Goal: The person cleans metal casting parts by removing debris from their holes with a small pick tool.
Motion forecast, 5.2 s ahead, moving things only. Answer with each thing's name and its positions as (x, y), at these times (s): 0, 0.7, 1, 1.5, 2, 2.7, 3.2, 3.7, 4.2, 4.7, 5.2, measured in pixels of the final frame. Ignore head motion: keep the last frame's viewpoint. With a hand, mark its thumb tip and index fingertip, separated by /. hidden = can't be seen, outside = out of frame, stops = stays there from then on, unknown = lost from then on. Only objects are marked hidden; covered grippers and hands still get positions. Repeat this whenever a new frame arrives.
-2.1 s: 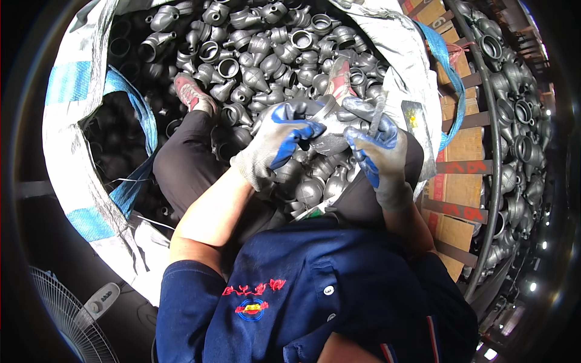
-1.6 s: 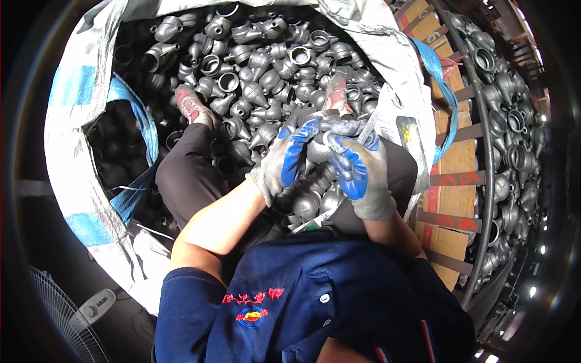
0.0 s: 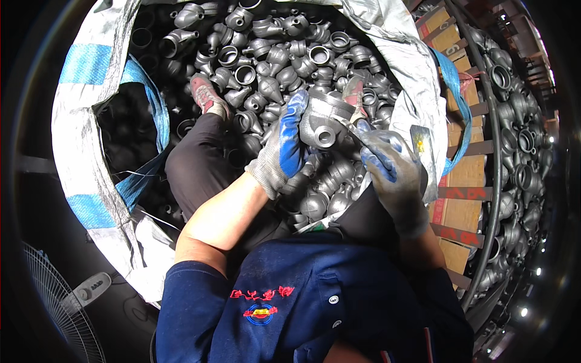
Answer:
gray metal casting with spout: (324, 121) (325, 123) (325, 122) (326, 123) (326, 124) (330, 127) (329, 131) (329, 133) (332, 133) (329, 130) (327, 131)
flat metal pick tool: (357, 132) (353, 135) (357, 133) (354, 137) (357, 134) (369, 108) (366, 117) (373, 116) (364, 124) (379, 116) (384, 122)
left hand: (305, 98)/(329, 98) (300, 97)/(325, 96) (303, 96)/(328, 98) (306, 98)/(324, 95) (304, 102)/(325, 101) (312, 107)/(330, 100) (315, 113)/(327, 106) (313, 115)/(325, 107) (319, 112)/(331, 107) (309, 102)/(327, 103) (314, 106)/(342, 107)
right hand: (368, 159)/(367, 138) (373, 158)/(365, 141) (375, 157)/(367, 138) (379, 161)/(367, 142) (375, 153)/(369, 133) (364, 138)/(372, 105) (351, 140)/(347, 121) (349, 143)/(348, 122) (339, 139)/(340, 127) (353, 138)/(353, 118) (353, 137)/(353, 113)

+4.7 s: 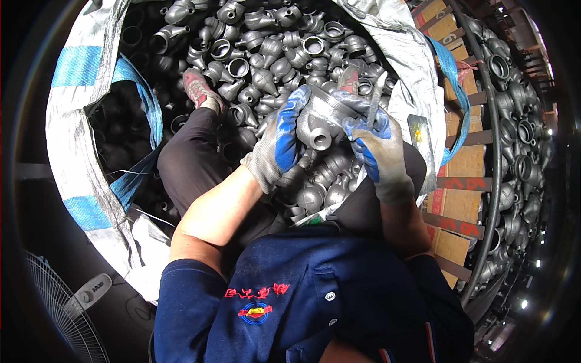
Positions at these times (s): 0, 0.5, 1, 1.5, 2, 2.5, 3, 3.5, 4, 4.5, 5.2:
gray metal casting with spout: (323, 120) (321, 121) (323, 124) (325, 122) (322, 105) (350, 119) (342, 122) (337, 127) (333, 123) (338, 131) (237, 136)
flat metal pick tool: (374, 104) (379, 110) (368, 109) (375, 111) (363, 140) (406, 115) (387, 117) (435, 87) (405, 102) (376, 93) (361, 134)
left hand: (302, 92)/(321, 93) (306, 96)/(336, 96) (309, 102)/(321, 92) (308, 102)/(318, 91) (296, 92)/(316, 86) (329, 122)/(329, 100) (330, 144)/(333, 119) (329, 140)/(337, 122) (324, 136)/(333, 120) (330, 139)/(337, 127) (213, 155)/(214, 128)
right hand: (348, 127)/(347, 107) (348, 127)/(347, 102) (340, 131)/(340, 105) (345, 131)/(348, 110) (331, 142)/(341, 116) (373, 128)/(373, 108) (358, 135)/(358, 116) (414, 79)/(385, 82) (358, 105)/(354, 80) (348, 107)/(342, 102) (346, 154)/(343, 150)

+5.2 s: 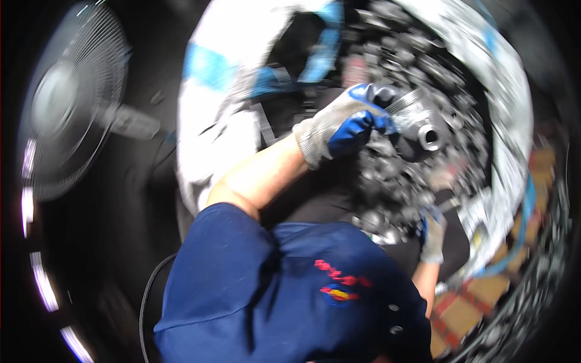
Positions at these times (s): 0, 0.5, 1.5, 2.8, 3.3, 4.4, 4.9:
gray metal casting with spout: (414, 125) (137, 168) hidden hidden hidden hidden hidden
gray metal casting with spout: hidden hidden hidden (445, 121) (431, 127) (427, 168) (430, 169)
flat metal pick tool: (444, 206) (438, 206) (427, 211) (431, 222) (446, 207) (445, 199) (449, 202)
left hand: (388, 121)/(403, 108) (138, 168)/(136, 167) (350, 44)/(362, 31) (447, 132)/(443, 122) (432, 119)/(430, 124) (423, 142)/(436, 142) (426, 145)/(435, 137)
right hand: (423, 212)/(423, 207) (420, 208)/(418, 206) (423, 205)/(425, 197) (421, 216)/(414, 213) (433, 206)/(428, 196) (422, 200)/(433, 191) (424, 203)/(430, 198)

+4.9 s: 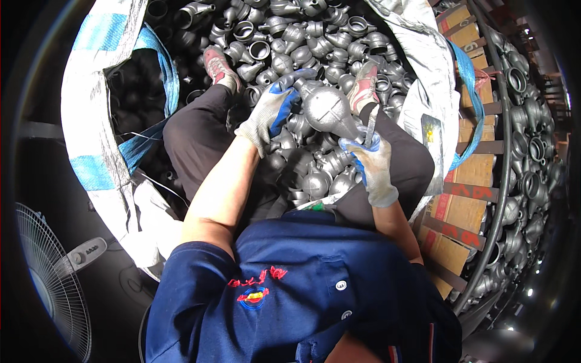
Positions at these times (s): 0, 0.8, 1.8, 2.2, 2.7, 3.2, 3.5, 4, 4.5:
gray metal casting with spout: (328, 109) (339, 125) (321, 115) (321, 112) (319, 113) (318, 113) (320, 115) (317, 111) (316, 109)
flat metal pick tool: (371, 126) (405, 98) (351, 127) (352, 125) (349, 126) (349, 131) (355, 127) (348, 136) (342, 139)
left hand: (306, 91)/(313, 75) (313, 83)/(327, 82) (303, 89)/(326, 89) (300, 88)/(325, 87) (304, 88)/(328, 86) (302, 90)/(325, 85) stops
right hand: (344, 144)/(349, 135) (384, 115)/(375, 109) (362, 149)/(357, 124) (370, 147)/(364, 132) (364, 151)/(363, 131) (368, 152)/(361, 134) (373, 147)/(367, 130) (366, 156)/(358, 135) (362, 154)/(346, 142)

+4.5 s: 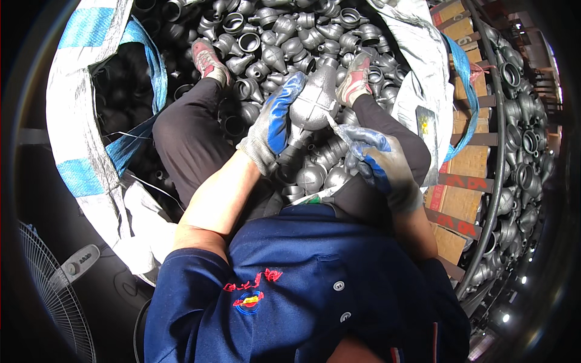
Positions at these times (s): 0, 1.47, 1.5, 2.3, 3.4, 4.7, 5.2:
gray metal casting with spout: (314, 102) (313, 100) (313, 100) (318, 107) (343, 125) (342, 121) (325, 109)
flat metal pick tool: (340, 132) (342, 128) (342, 128) (362, 133) (394, 106) (396, 107) (388, 111)
left hand: (297, 76)/(322, 75) (295, 79)/(317, 81) (295, 79)/(317, 81) (300, 82)/(320, 81) (343, 133)/(339, 102) (314, 119)/(317, 101) (306, 107)/(314, 98)
right hand: (362, 147)/(344, 135) (361, 148)/(355, 130) (361, 148)/(355, 130) (354, 142)/(358, 112) (377, 101)/(368, 98) (380, 106)/(371, 102) (373, 115)/(360, 113)

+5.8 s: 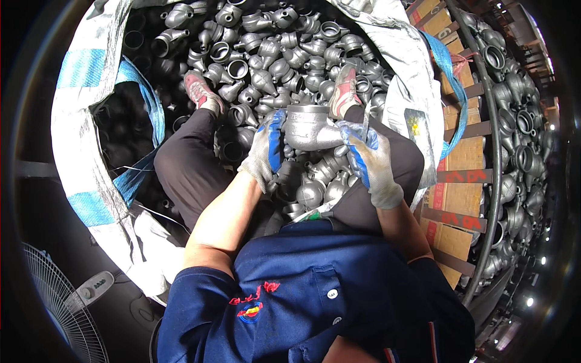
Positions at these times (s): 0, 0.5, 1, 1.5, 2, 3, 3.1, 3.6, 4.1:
flat metal pick tool: (366, 124) (347, 144) (352, 147) (352, 147) (337, 134) (336, 121) (335, 120) (335, 127) (333, 127)
left hand: (284, 116)/(298, 118) (308, 142)/(318, 128) (304, 130)/(316, 126) (327, 146)/(334, 131) (284, 104)/(316, 103) (273, 106)/(308, 104) stops
right hand: (346, 133)/(340, 127) (320, 151)/(326, 129) (322, 156)/(332, 127) (316, 169)/(320, 137) (326, 154)/(327, 126) (347, 141)/(346, 119) (350, 138)/(347, 119) (352, 145)/(349, 132) (354, 145)/(348, 129)

